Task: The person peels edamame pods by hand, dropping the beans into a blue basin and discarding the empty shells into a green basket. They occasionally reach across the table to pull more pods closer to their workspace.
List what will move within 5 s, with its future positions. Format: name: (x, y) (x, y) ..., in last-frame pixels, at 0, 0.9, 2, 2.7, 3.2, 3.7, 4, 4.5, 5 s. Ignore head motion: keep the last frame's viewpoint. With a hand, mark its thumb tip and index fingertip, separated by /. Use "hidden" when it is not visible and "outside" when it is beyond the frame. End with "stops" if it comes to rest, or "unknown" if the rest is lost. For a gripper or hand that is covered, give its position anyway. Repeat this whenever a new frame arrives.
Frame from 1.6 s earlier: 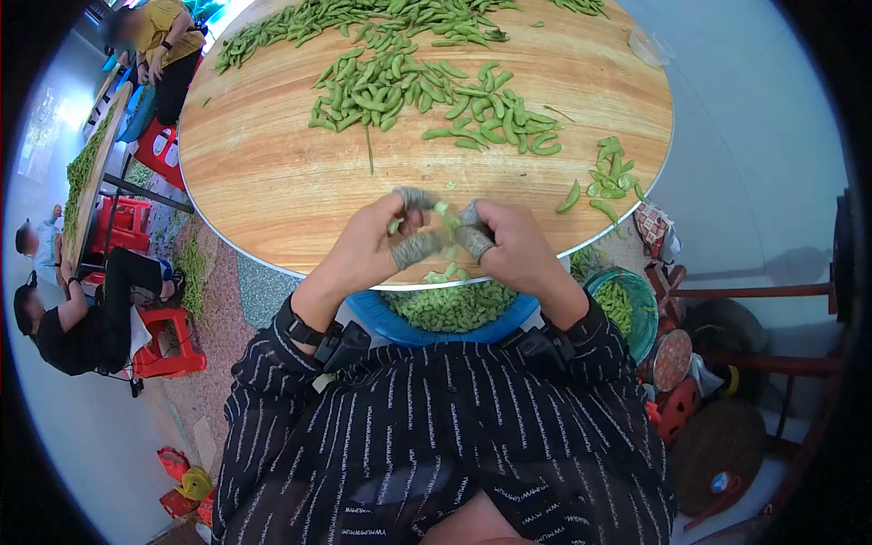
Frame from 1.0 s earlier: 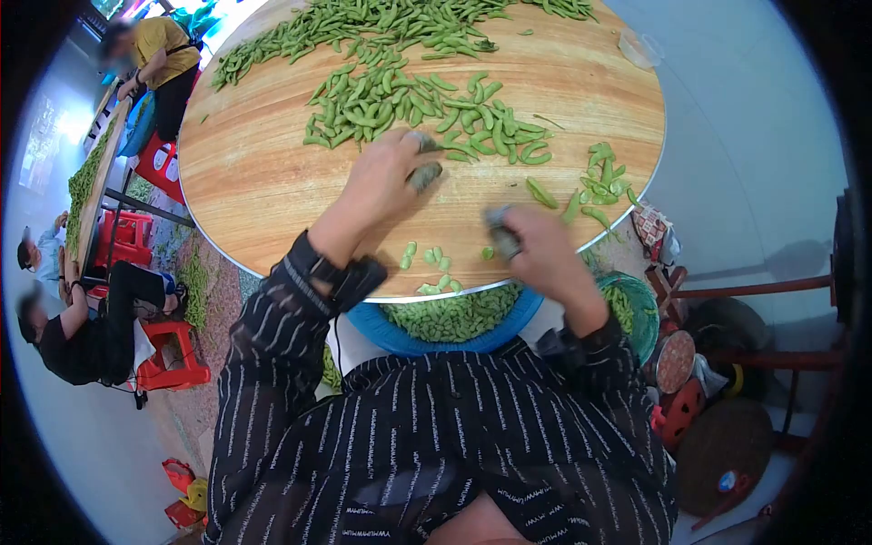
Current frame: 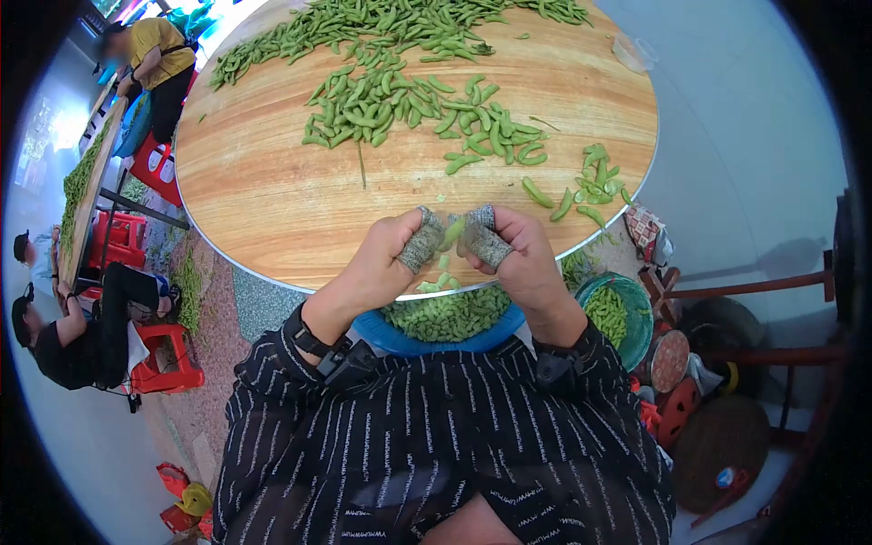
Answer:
green edamame pod: (452, 232) (446, 227) (440, 229) (506, 193) stops
green edamame pod: (462, 162) (462, 162) (462, 162) (469, 150) (475, 207) (472, 218) (465, 222) (452, 219) (443, 217)
left hand: (436, 245)/(437, 234) (427, 220)/(455, 249) (425, 251)/(420, 249) (457, 168)/(441, 160) (457, 232)/(448, 226) (456, 258)/(446, 242) (448, 255)/(444, 235) (454, 234)/(447, 245) (435, 228)/(442, 224)
right hand: (468, 238)/(457, 233) (460, 236)/(452, 227) (458, 250)/(451, 236) (513, 225)/(509, 211) (484, 235)/(474, 231) (473, 242)/(467, 230) (468, 243)/(461, 232) (461, 245)/(456, 237) (462, 253)/(464, 239)

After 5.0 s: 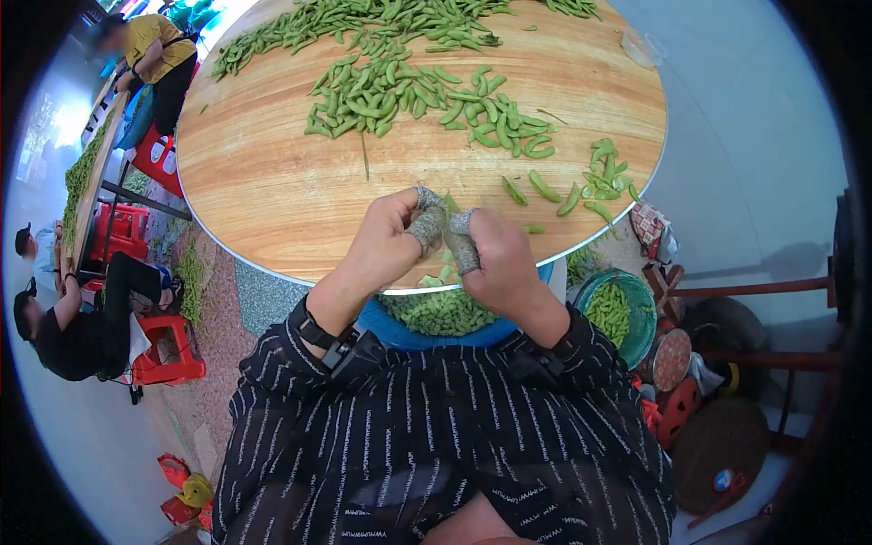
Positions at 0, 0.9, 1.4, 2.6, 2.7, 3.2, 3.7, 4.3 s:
left hand: (440, 221)/(447, 217) (429, 212)/(436, 204) (433, 217)/(437, 201) (440, 223)/(442, 207) (438, 223)/(441, 214) (439, 238)/(451, 237) (445, 242)/(442, 235) (434, 233)/(438, 217)
right hand: (467, 247)/(469, 233) (461, 246)/(465, 238) (475, 216)/(468, 214) (466, 223)/(456, 218) (470, 220)/(464, 217) (459, 232)/(449, 229) (455, 239)/(448, 222) (451, 241)/(446, 229)

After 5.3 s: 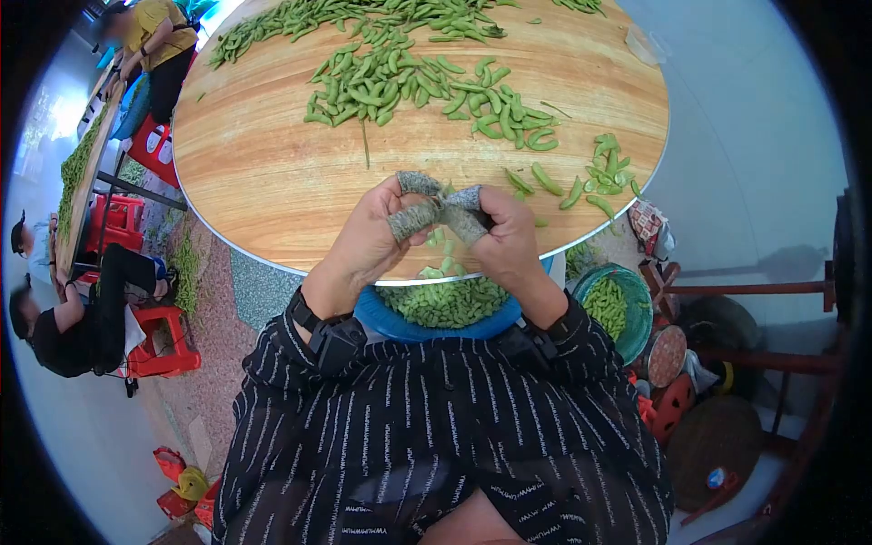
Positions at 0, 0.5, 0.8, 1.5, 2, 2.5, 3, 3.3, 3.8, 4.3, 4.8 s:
small pile of edamame pods: (418, 90) (418, 90) (418, 90) (450, 88) (437, 91) (419, 96) (420, 106) stops
handful of edamame pods: hidden hidden hidden (459, 22) (459, 22) (459, 22) (448, 10) (396, 24) (387, 45) stops
left hand: (432, 209)/(433, 186) (430, 245)/(437, 217) (451, 276)/(463, 253) (452, 104)/(452, 80) (357, 73)/(351, 64) (322, 63)/(336, 56) (347, 77)/(346, 62) (349, 75)/(349, 60) (349, 73)/(358, 67) (347, 87)/(355, 75) (350, 83)/(356, 71)
right hand: (454, 224)/(454, 211) (491, 196)/(490, 189) (516, 201)/(512, 191) (585, 175)/(578, 161) (539, 114)/(538, 99) (510, 24)/(516, 21) outside (422, 6)/outside (357, 105)/(341, 97) (337, 226)/(333, 211) (341, 273)/(349, 250)

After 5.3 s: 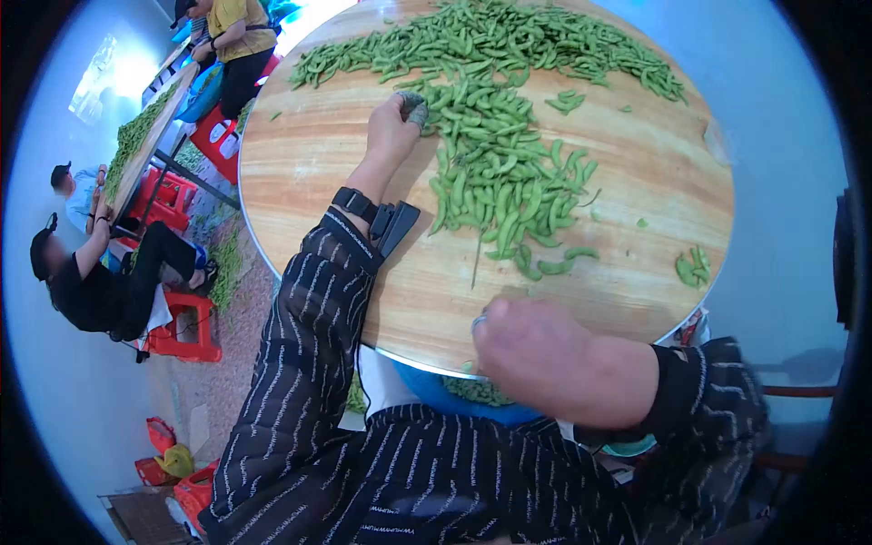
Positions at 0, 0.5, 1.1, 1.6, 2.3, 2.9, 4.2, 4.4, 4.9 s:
green edamame pod: hidden hidden hidden (531, 320) (535, 346) (528, 352) (522, 338) (513, 335) (571, 322)
left hand: (421, 110)/(417, 103) (437, 108)/(429, 104) (447, 162)/(447, 150) (501, 321)/(509, 292) (493, 343)/(506, 321) (507, 352)/(505, 338) (497, 305)/(503, 323) (498, 288)/(505, 314) (521, 346)/(524, 337)
right hand: (507, 363)/(503, 351) (540, 301)/(543, 294) (515, 252)/(512, 253) (528, 316)/(522, 302) (538, 348)/(531, 346) (526, 348)/(524, 334) (516, 338)/(517, 327) (523, 335)/(526, 329) (566, 323)/(564, 313)

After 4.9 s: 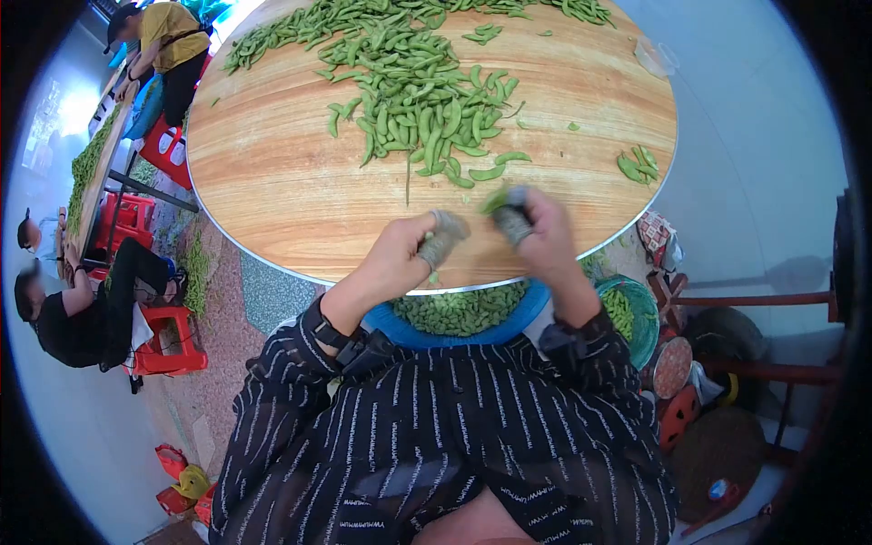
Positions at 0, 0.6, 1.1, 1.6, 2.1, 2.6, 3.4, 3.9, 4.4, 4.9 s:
green edamame pod: (496, 202) (589, 190) stops
green edamame pod: (488, 173) (500, 166) (490, 217) (488, 218) (485, 223) (484, 222) (465, 220) (459, 221) (449, 219) (464, 218)
left hand: (457, 243)/(460, 235) (481, 171)/(480, 162) (478, 219)/(475, 212) (476, 226)/(471, 214) (471, 233)/(474, 225) (468, 246)/(468, 220) (463, 222)/(454, 222) (457, 224)/(458, 224) (444, 224)/(456, 209) (459, 240)/(461, 221)
right hand: (501, 217)/(496, 206) (546, 217)/(541, 204) (500, 239)/(492, 231) (495, 233)/(490, 225) (489, 241)/(481, 231) (490, 237)/(485, 231) (468, 242)/(469, 241) (475, 249)/(479, 237) (471, 247)/(474, 238) (477, 240)/(474, 230)

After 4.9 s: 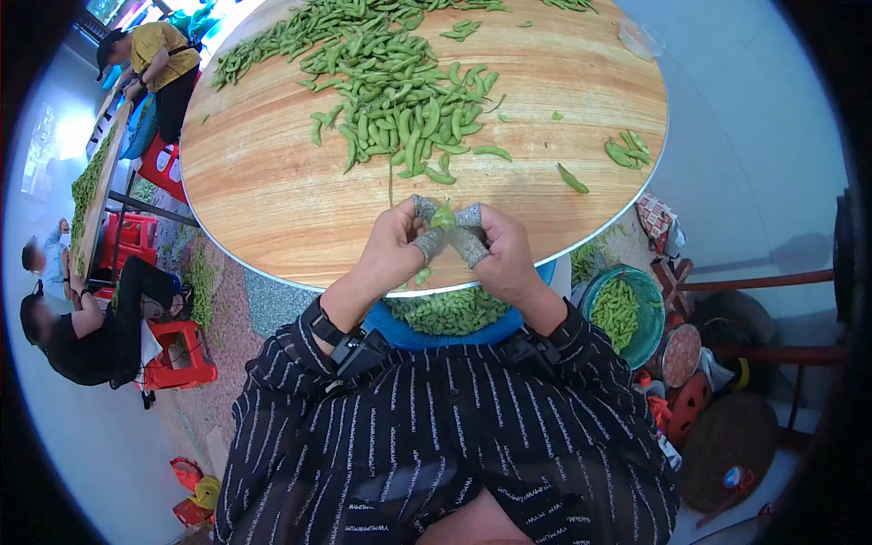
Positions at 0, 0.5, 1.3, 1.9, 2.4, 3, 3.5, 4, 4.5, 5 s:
green edamame pod: (443, 217) (549, 150) stops
green edamame pod: (439, 176) (448, 172) (427, 220) (446, 220) (438, 228) (429, 232) (430, 221) (419, 233) (465, 186) (494, 187)
left hand: (442, 240)/(443, 220) (453, 184)/(441, 172) (415, 217)/(420, 206) (432, 255)/(428, 227) (437, 243)/(430, 231) (427, 238)/(426, 229) (419, 226)/(425, 217) (415, 234)/(423, 228) (411, 237)/(417, 231) (419, 244)/(428, 240)
right hand: (458, 238)/(454, 228) (549, 206)/(548, 188) (442, 223)/(428, 206) (450, 244)/(443, 236) (439, 247)/(435, 240) (445, 250)/(446, 243) (439, 245)/(435, 243) (434, 251)/(444, 241) (488, 215)/(490, 201) (445, 250)/(448, 239)

